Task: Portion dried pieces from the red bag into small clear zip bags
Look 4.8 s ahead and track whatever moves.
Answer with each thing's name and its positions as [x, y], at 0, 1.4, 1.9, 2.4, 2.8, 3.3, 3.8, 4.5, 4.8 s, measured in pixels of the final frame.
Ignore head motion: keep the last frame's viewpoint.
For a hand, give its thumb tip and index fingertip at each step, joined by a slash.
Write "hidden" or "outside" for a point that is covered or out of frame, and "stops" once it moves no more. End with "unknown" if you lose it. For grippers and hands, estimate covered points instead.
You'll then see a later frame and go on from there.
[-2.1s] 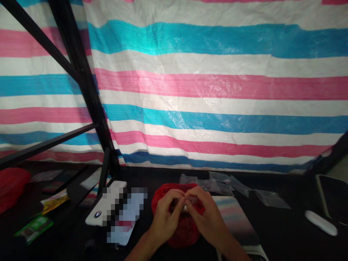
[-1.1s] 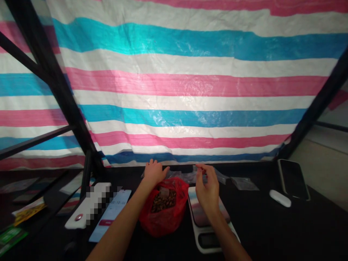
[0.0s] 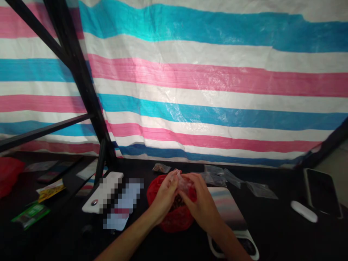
small clear zip bag: [181, 182] hidden [161, 180] [161, 179] [160, 180] [158, 174] [170, 187] stops
small clear scoop cup: hidden [186, 195] [181, 196] [181, 198] [178, 195] [182, 189] [178, 186] stops
right hand: [183, 191]/[181, 180] [194, 198]/[182, 194] [186, 198]/[177, 192] [186, 200]/[177, 192] [180, 200]/[173, 191] [181, 193]/[177, 185] [178, 190]/[173, 180] [179, 189]/[174, 184] [180, 190]/[173, 184]

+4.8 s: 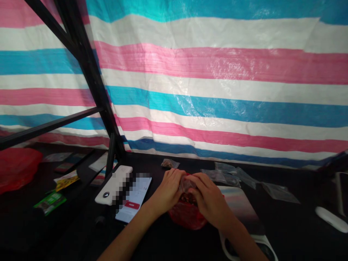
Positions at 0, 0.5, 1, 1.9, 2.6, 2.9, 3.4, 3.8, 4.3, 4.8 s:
small clear zip bag: [182, 184] [180, 179] [169, 175] [166, 175] [168, 175] [169, 175] [167, 171] [179, 181] [177, 183] [174, 180]
small clear scoop cup: [188, 183] [191, 179] [196, 194] [201, 197] [191, 193] [189, 193] [187, 186] [189, 181] [185, 182] [195, 177]
left hand: [183, 188]/[189, 181] [188, 183]/[186, 180] [172, 171]/[170, 178] [168, 179]/[169, 179] [176, 179]/[174, 178] [178, 177]/[175, 178] [175, 168]/[172, 169] [182, 183]/[184, 180] [183, 186]/[186, 179] [184, 177]/[179, 182]
right hand: [192, 188]/[184, 182] [195, 184]/[190, 176] [204, 201]/[191, 192] [205, 203]/[198, 196] [197, 204]/[186, 189] [191, 200]/[184, 190] [190, 192]/[185, 180] [190, 187]/[186, 172] [189, 188]/[182, 175] [198, 183]/[193, 172]

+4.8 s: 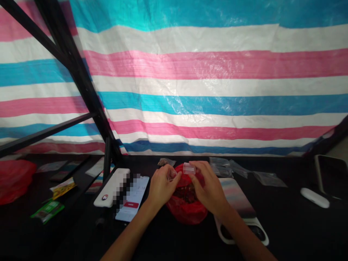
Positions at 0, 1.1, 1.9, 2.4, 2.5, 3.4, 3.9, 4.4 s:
small clear zip bag: [171, 175] [164, 199] [161, 191] [160, 189] [166, 180] [172, 187] [164, 182] [162, 183]
small clear scoop cup: [189, 169] [188, 192] [189, 187] [188, 187] [190, 182] [177, 183] [187, 185] [183, 186]
left hand: [179, 171]/[175, 176] [172, 202]/[170, 195] [174, 193]/[169, 190] [168, 182]/[164, 178] [173, 179]/[170, 174] [178, 187]/[177, 180] [168, 178]/[164, 178] [172, 182]/[168, 180]
right hand: [191, 174]/[186, 165] [196, 199]/[187, 191] [191, 194]/[186, 186] [192, 192]/[185, 185] [193, 188]/[186, 181] [183, 185]/[174, 176] [193, 190]/[184, 185] [189, 191]/[182, 184]

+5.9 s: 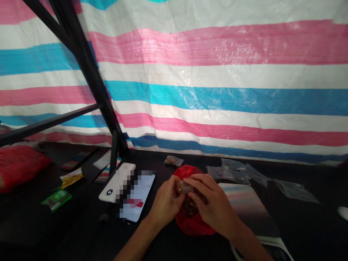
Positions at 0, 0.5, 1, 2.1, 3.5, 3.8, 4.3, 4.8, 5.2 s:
small clear zip bag: [178, 189] [177, 192] [170, 186] [169, 186] [174, 188] [165, 183] [164, 205] [164, 203] [186, 185]
small clear scoop cup: [186, 188] [181, 191] [193, 189] [189, 189] [189, 181] [193, 186] [192, 195] [192, 194] [198, 189]
left hand: [183, 191]/[183, 186] [183, 194]/[184, 186] [176, 183]/[175, 184] [183, 184]/[177, 183] [180, 186]/[178, 184] [173, 178]/[169, 175] [170, 202]/[168, 201] [173, 198]/[169, 198] [193, 188]/[190, 176]
right hand: [193, 190]/[182, 182] [188, 195]/[178, 187] [197, 194]/[189, 188] [194, 193]/[187, 184] [195, 187]/[187, 176] [200, 192]/[189, 183] [201, 199]/[189, 195] [200, 198]/[189, 193] [195, 193]/[191, 187]

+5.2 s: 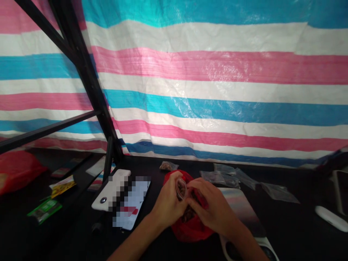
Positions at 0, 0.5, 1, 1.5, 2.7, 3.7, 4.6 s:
small clear zip bag: [181, 189] [173, 192] [175, 194] [173, 190] [177, 189] [177, 190] [187, 194]
left hand: [187, 192]/[184, 180] [177, 199]/[182, 183] [179, 206]/[182, 186] [177, 192]/[180, 190] [178, 192]/[184, 179] [175, 192]/[180, 175] [186, 189]/[184, 191]
right hand: [188, 196]/[185, 191] [190, 201]/[181, 197] [195, 195]/[188, 188] [192, 191]/[187, 183] [195, 192]/[187, 186] [193, 197]/[186, 191] [189, 186]/[188, 178]

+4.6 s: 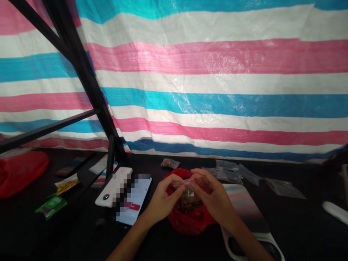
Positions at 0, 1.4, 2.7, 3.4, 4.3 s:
small clear zip bag: [188, 191] [240, 197] hidden [236, 207] [238, 204]
small clear scoop cup: hidden [197, 192] [192, 199] [191, 190] [191, 190]
left hand: [186, 187]/[184, 188] [172, 183]/[177, 185] [165, 178]/[169, 182] [167, 180]/[171, 185] [173, 181]/[176, 181]
right hand: [190, 184]/[189, 175] [238, 204]/[231, 184] [199, 201]/[191, 199] [239, 198]/[235, 177] [243, 200]/[237, 190]

